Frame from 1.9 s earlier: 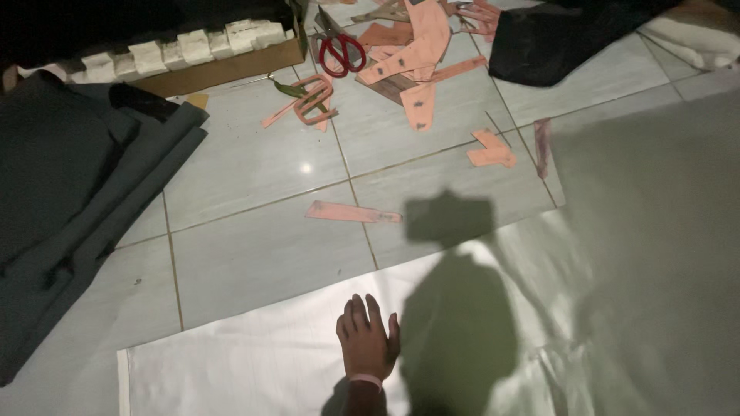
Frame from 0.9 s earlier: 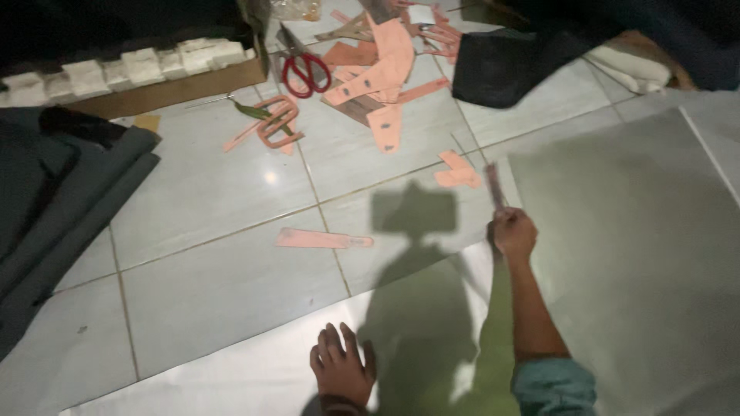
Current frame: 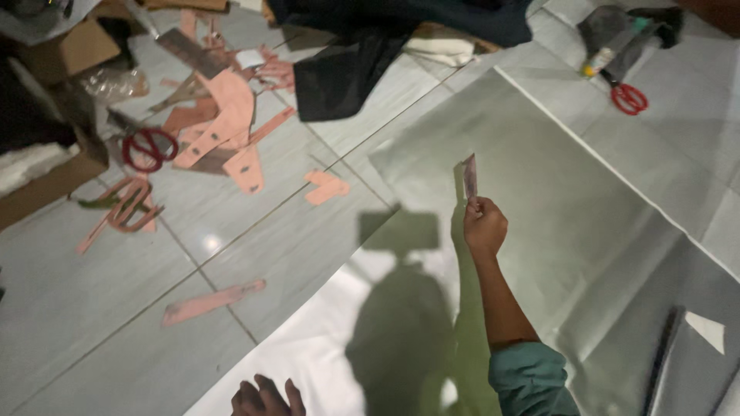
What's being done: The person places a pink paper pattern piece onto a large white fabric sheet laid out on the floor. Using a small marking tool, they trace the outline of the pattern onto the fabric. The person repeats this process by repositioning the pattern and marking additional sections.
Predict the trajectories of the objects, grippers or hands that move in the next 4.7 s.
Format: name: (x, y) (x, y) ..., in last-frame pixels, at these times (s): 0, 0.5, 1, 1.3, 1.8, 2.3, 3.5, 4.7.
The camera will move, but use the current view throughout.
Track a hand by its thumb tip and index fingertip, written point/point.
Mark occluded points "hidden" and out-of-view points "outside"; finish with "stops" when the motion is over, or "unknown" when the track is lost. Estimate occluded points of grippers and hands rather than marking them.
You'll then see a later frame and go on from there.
tapered pink paper pattern strip with dark smudges: (471, 183) (501, 171) (522, 178) (513, 203) outside outside outside outside
small thin marking pen: hidden (501, 210) (518, 218) hidden hidden hidden hidden outside
right hand: (472, 201)/(475, 199) (494, 197)/(497, 196) (513, 200)/(516, 200) (504, 232)/(504, 232) outside outside outside outside

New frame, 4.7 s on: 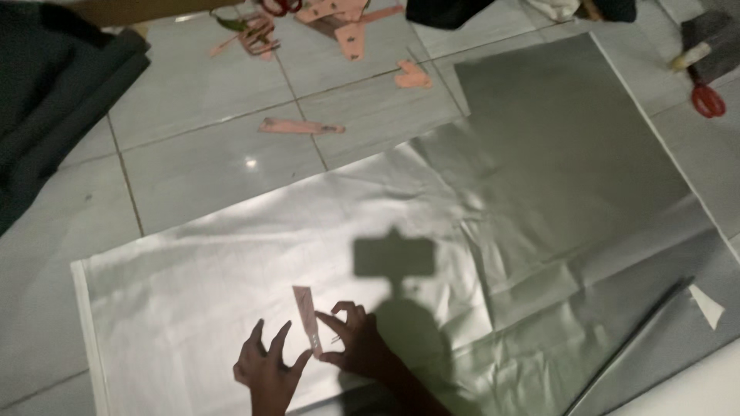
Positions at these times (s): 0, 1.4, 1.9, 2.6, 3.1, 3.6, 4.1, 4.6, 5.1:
tapered pink paper pattern strip with dark smudges: (309, 320) (384, 296) (417, 306) (473, 262) (360, 331) (369, 326) (362, 316) stops
small thin marking pen: (338, 339) hidden hidden (520, 280) (544, 271) hidden hidden hidden hidden
left hand: (309, 358)/(289, 331) (494, 318)/(489, 308) (412, 310)/(415, 306) (470, 263)/(467, 253) (358, 327)/(353, 320) (358, 349)/(331, 320) (377, 361)/(346, 316) (373, 362)/(349, 318) (372, 354)/(353, 320)
right hand: (321, 365)/(320, 316) (512, 296)/(529, 290) (516, 280)/(529, 275) (512, 274)/(526, 269) (537, 270)/(546, 266) (389, 364)/(383, 325) (375, 359)/(375, 316) stops

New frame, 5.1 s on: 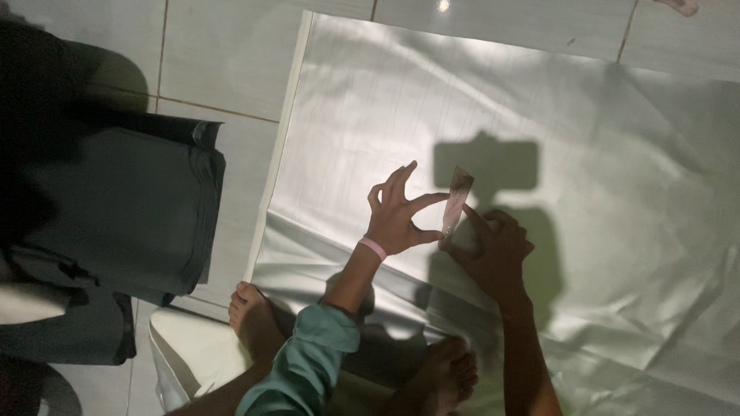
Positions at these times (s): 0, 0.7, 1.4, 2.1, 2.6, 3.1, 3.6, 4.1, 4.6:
tapered pink paper pattern strip with dark smudges: (456, 203) (448, 207) (445, 206) (448, 194) (451, 191) (452, 209) (453, 216) stops
small thin marking pen: hidden hidden hidden hidden hidden (476, 190) (471, 227) (467, 258) (461, 250)
left hand: (440, 240)/(444, 198) (435, 244)/(440, 195) (432, 250)/(439, 196) (459, 253)/(466, 228) (459, 256)/(465, 230) (447, 231)/(451, 210) (435, 245)/(448, 220) (435, 248)/(449, 228) (439, 251)/(455, 206)
right hand: (442, 252)/(467, 211) (437, 253)/(461, 210) (433, 253)/(456, 210) (453, 232)/(447, 229) (449, 224)/(432, 219) (497, 196)/(478, 189) (470, 295)/(457, 277) (479, 282)/(471, 267) (479, 260)/(470, 250)

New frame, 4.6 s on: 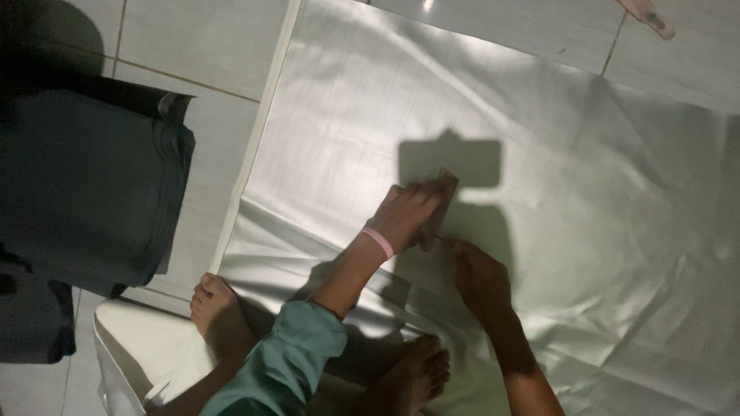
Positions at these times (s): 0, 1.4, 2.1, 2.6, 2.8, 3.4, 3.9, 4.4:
tapered pink paper pattern strip with dark smudges: (439, 208) (448, 224) (441, 219) (444, 213) (447, 211) (447, 210) (449, 211) (453, 219)
small thin marking pen: (443, 240) hidden hidden hidden (509, 198) (485, 190) (466, 184) hidden
left hand: (422, 240)/(441, 196) (426, 252)/(433, 205) (426, 259)/(436, 215) (448, 246)/(445, 191) (447, 245)/(463, 214) (439, 268)/(454, 247) (456, 232)/(451, 217) (449, 233)/(459, 201)
right hand: (460, 251)/(451, 241) (440, 264)/(460, 225) (437, 260)/(451, 222) (448, 251)/(465, 218) (486, 218)/(481, 207) (450, 248)/(434, 240) (485, 193)/(466, 181) (491, 226)/(480, 214)

